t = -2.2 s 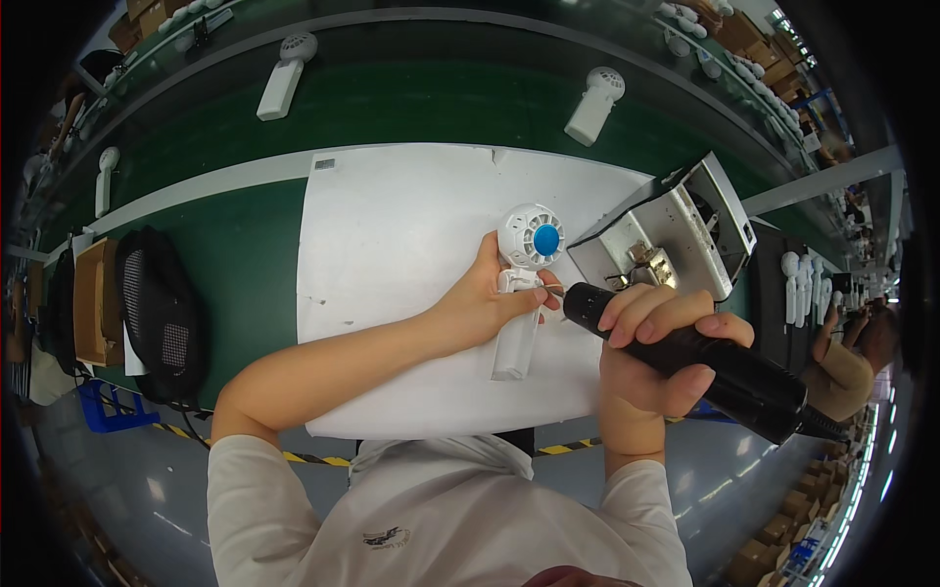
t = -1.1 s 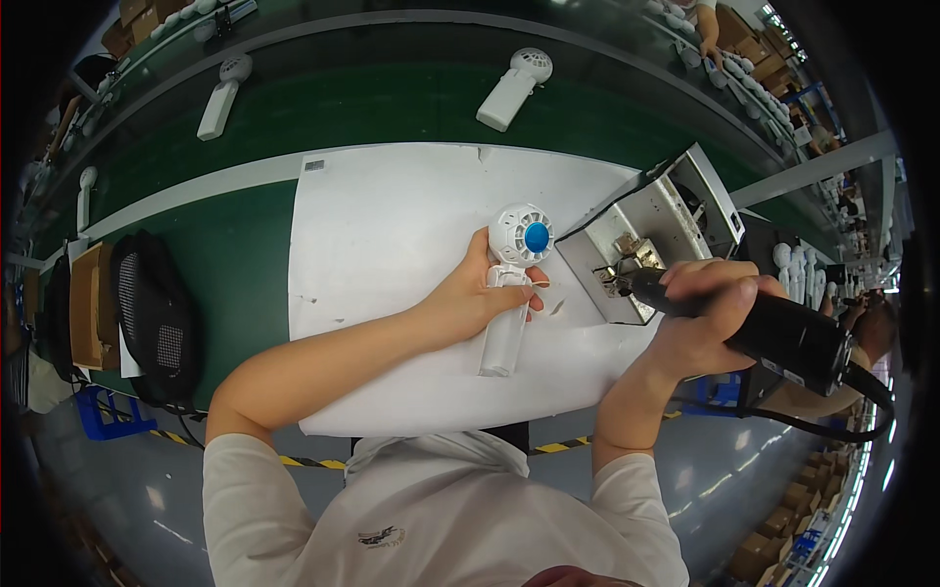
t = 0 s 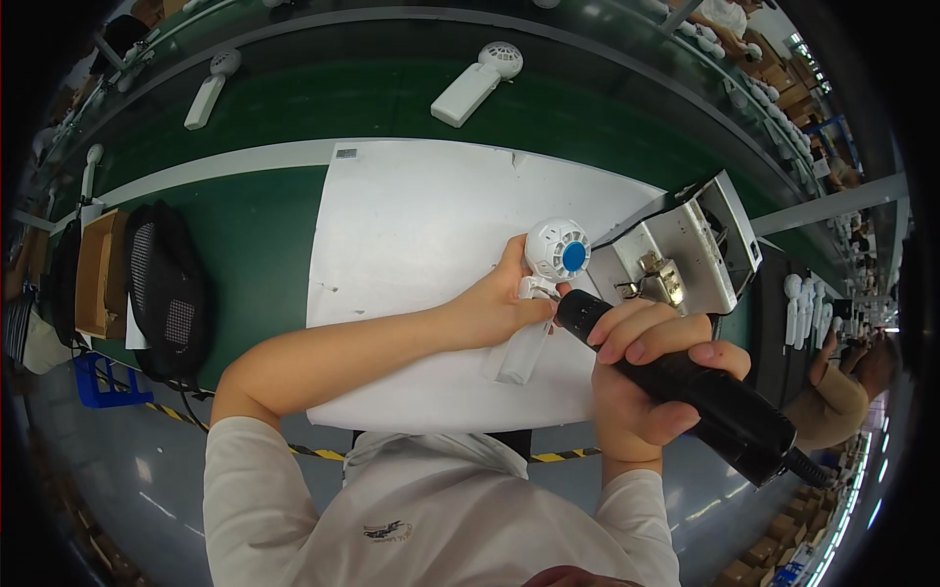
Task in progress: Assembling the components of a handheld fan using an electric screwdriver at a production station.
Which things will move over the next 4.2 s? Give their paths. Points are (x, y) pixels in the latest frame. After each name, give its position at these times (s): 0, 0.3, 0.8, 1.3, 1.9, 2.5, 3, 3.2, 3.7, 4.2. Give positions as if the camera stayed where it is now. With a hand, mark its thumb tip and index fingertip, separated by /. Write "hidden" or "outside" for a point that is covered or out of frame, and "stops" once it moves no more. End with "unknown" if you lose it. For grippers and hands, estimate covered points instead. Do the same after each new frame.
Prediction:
black electric screwdriver: (676, 379) (681, 353) (673, 332) (709, 323) (701, 335) (723, 388) (715, 375) (712, 369) (715, 365) (776, 342)
white handheld fan with blue center: (539, 298) (542, 302) (541, 303) (185, 96) (130, 128) stops
white handheld fan with blue center: (211, 88) (211, 88) (211, 88) (211, 88) (166, 97) outside (273, 235) (254, 236) stops
white handheld fan with blue center: (474, 84) (474, 84) (474, 84) (474, 84) (474, 84) (474, 84) (474, 84) (474, 84) (250, 82) (532, 254)
left hand: (554, 312)/(555, 254) (556, 318)/(560, 255) (554, 318)/(558, 254) (304, 65)/(292, 60) (174, 103)/(165, 105) (310, 56)/(364, 56) (275, 215)/(272, 211) (241, 210)/(227, 203) (265, 90)/(251, 81) (547, 241)/(545, 224)
right hand: (677, 428)/(708, 347) (688, 386)/(690, 309) (679, 351)/(682, 289) (768, 355)/(756, 300) (730, 376)/(726, 317) (730, 421)/(732, 354) (699, 399)/(708, 336) (698, 395)/(706, 332) (710, 385)/(713, 326) (780, 319)/(788, 294)

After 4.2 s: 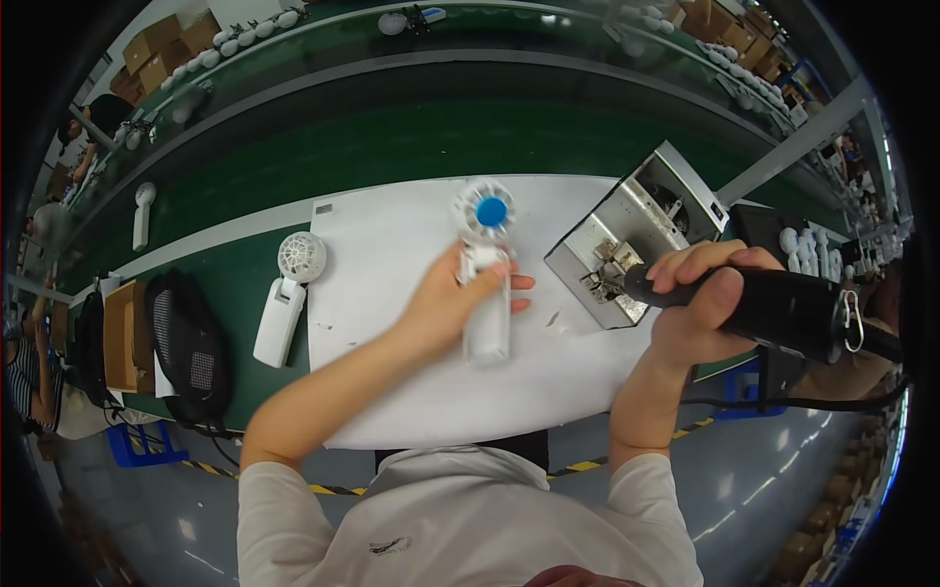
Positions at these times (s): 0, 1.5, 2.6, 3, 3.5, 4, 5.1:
black electric screwdriver: (737, 301) (680, 363) (621, 336) (609, 314) (596, 301) (706, 279) (592, 296)
white handheld fan with blue center: (288, 298) (288, 298) (489, 294) (491, 297) (493, 298) (490, 299) (491, 308)
white handheld fan with blue center: (486, 271) (193, 184) stops
left hand: (493, 256)/(496, 240) (313, 280)/(279, 234) (507, 293)/(519, 284) (509, 295)/(522, 287) (508, 292)/(520, 281) (508, 288)/(516, 267) (502, 284)/(509, 267)
right hand: (730, 273)/(743, 243) (712, 426)/(716, 329) (654, 402)/(662, 306) (633, 354)/(622, 277) (597, 335)/(585, 271) (716, 263)/(719, 242) (565, 313)/(568, 262)

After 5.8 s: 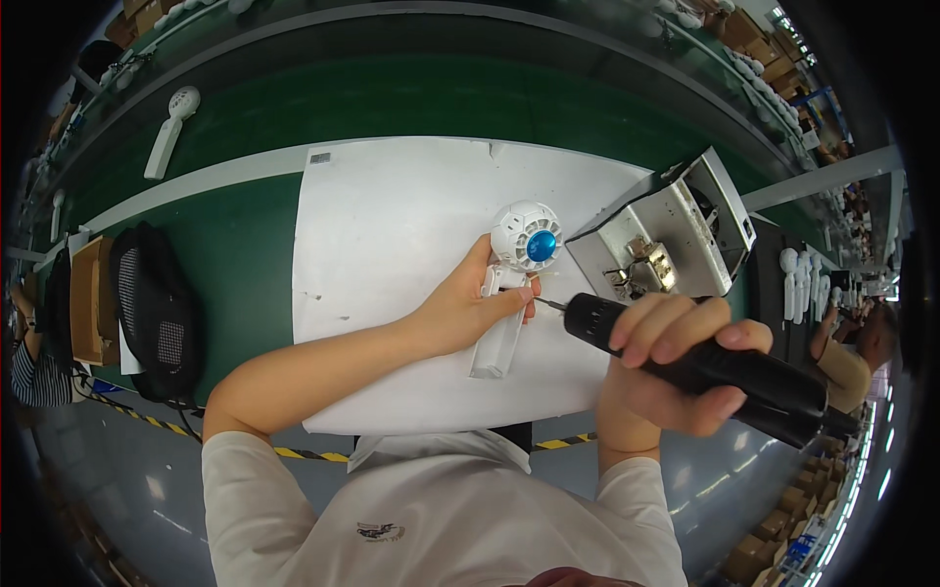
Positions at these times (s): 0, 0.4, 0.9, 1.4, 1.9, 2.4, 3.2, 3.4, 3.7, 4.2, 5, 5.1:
black electric screwdriver: (696, 364) (680, 352) (677, 351) (678, 315) (771, 345) (678, 379) (667, 397) (656, 361) (629, 331) (717, 487) (628, 452) (627, 451)
white handheld fan with blue center: (510, 288) (509, 290) (502, 291) (481, 293) (500, 294) (511, 292) (511, 300) (482, 300) (478, 296) (401, 92) (525, 194) (525, 194)
left hand: (527, 299)/(527, 251) (527, 301)/(527, 252) (525, 301)/(525, 250) (506, 302)/(516, 255) (517, 302)/(523, 257) (521, 304)/(527, 253) (519, 316)/(531, 259) (503, 317)/(516, 258) (509, 304)/(519, 249) (407, 99)/(407, 78) (298, 154)/(385, 27) (429, 466)/(571, 184)
right hand: (739, 399)/(744, 334) (703, 390)/(702, 313) (679, 382)/(689, 312) (630, 311)/(650, 275) (764, 298)/(774, 285) (694, 434)/(706, 348) (621, 430)/(665, 357) (580, 365)/(632, 313) (540, 324)/(592, 291) (713, 494)/(721, 459) (634, 440)/(629, 442) (630, 440)/(625, 443)

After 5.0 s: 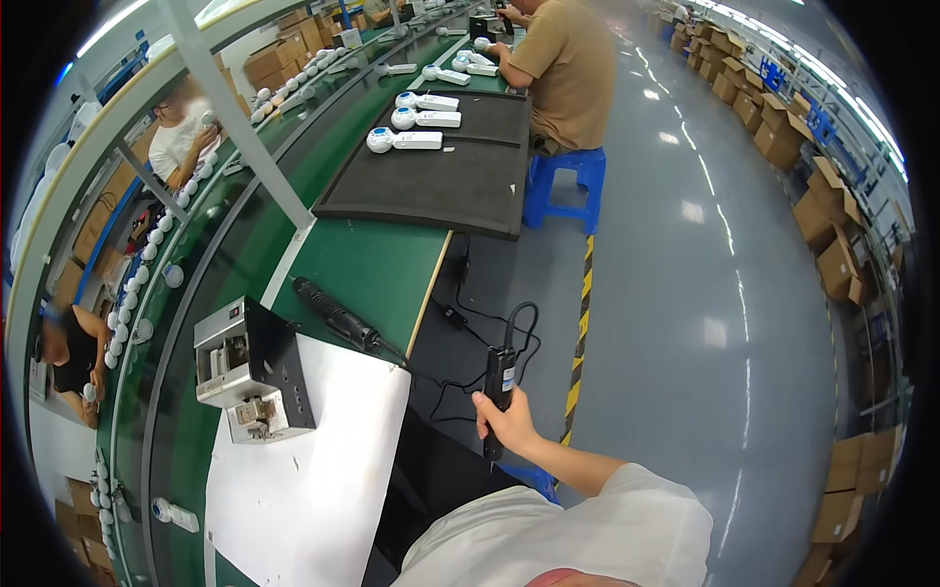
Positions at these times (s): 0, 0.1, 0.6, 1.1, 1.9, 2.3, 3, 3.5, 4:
black electric screwdriver: (496, 404) (494, 406) (513, 396) (558, 402) (523, 369) (446, 383) (192, 420) (209, 489) (209, 489)
white handheld fan with blue center: (404, 141) (404, 141) (404, 141) (402, 143) (360, 166) (215, 496) (264, 486) stops
left hand: (154, 565)/(133, 533) (164, 586)/(135, 558) (347, 252)/(344, 225) (399, 146)/(406, 154) (358, 168)/(351, 179) (229, 484)/(213, 464) (273, 480)/(268, 464) (247, 477)/(268, 462) (250, 477)/(271, 459)
right hand: (480, 398)/(488, 398) (477, 403)/(486, 404) (500, 391)/(511, 395) (545, 395)/(554, 400) (512, 357)/(517, 361) (458, 368)/(433, 345) (180, 412)/(174, 402) (205, 492)/(195, 470) (209, 498)/(202, 472)

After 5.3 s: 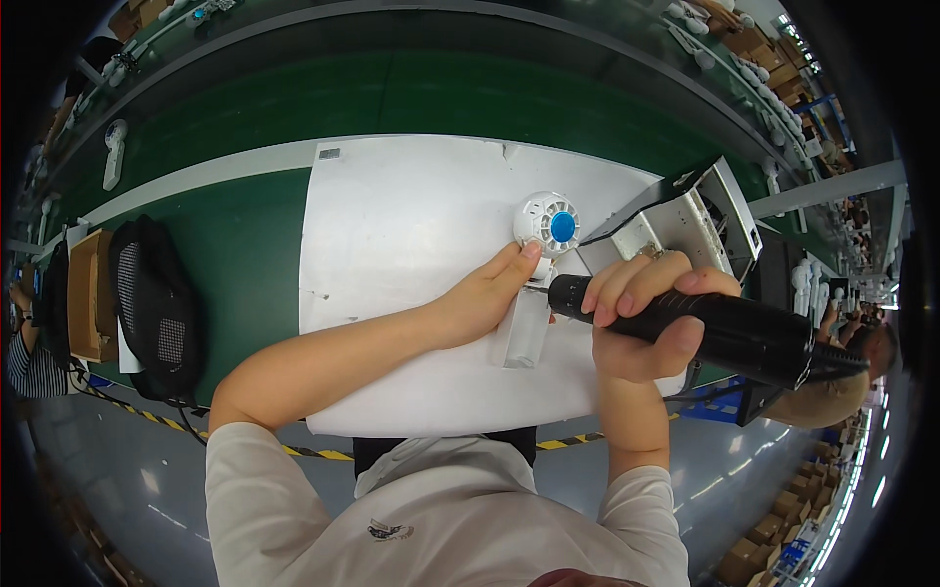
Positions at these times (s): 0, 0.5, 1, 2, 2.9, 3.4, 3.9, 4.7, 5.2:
black electric screwdriver: (683, 323) (682, 310) (759, 307) hidden (696, 337) (695, 334) (683, 321) (715, 375) (687, 354)
white handheld fan with blue center: (535, 277) (554, 277) (552, 277) (544, 283) (509, 285) (534, 288) (543, 289) (548, 292) (541, 302)
left hand: (526, 242)/(553, 267) (536, 251)/(554, 266) (541, 280)/(545, 256) (545, 287)/(548, 258) (541, 285)/(546, 256) (547, 289)/(548, 261) (541, 285)/(545, 262) (547, 292)/(550, 264) (545, 297)/(546, 266)
right hand: (700, 333)/(692, 279) (679, 312)/(674, 264) (772, 274)/(770, 253) unknown

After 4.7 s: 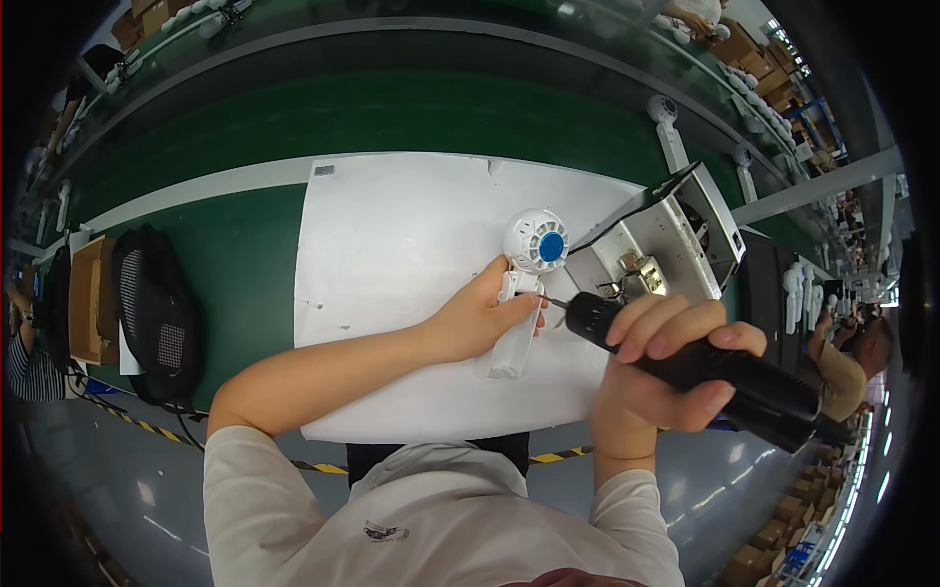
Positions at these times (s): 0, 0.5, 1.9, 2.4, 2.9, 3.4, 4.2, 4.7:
black electric screwdriver: (693, 367) (663, 347) (752, 334) (742, 330) (708, 295) (755, 342) (693, 321) (674, 289)
white handheld fan with blue center: (521, 291) (515, 301) (474, 116) (361, 72) stops
white handheld fan with blue center: (668, 132) (668, 132) (668, 132) (668, 132) (597, 98) (627, 319) (531, 283) (542, 282)
left hand: (532, 302)/(536, 275) (530, 306)/(532, 277) (447, 126)/(426, 115) (394, 68)/(374, 49) (514, 77)/(487, 80) (510, 272)/(501, 246) (538, 252)/(540, 256) (549, 251)/(549, 257)
right hand: (728, 389)/(726, 324) (667, 367)/(670, 298) (757, 302)/(757, 285) (741, 318)/(740, 295) (667, 277)/(699, 266) (721, 339)/(751, 301) (729, 348)/(731, 284) (683, 292)/(686, 252)

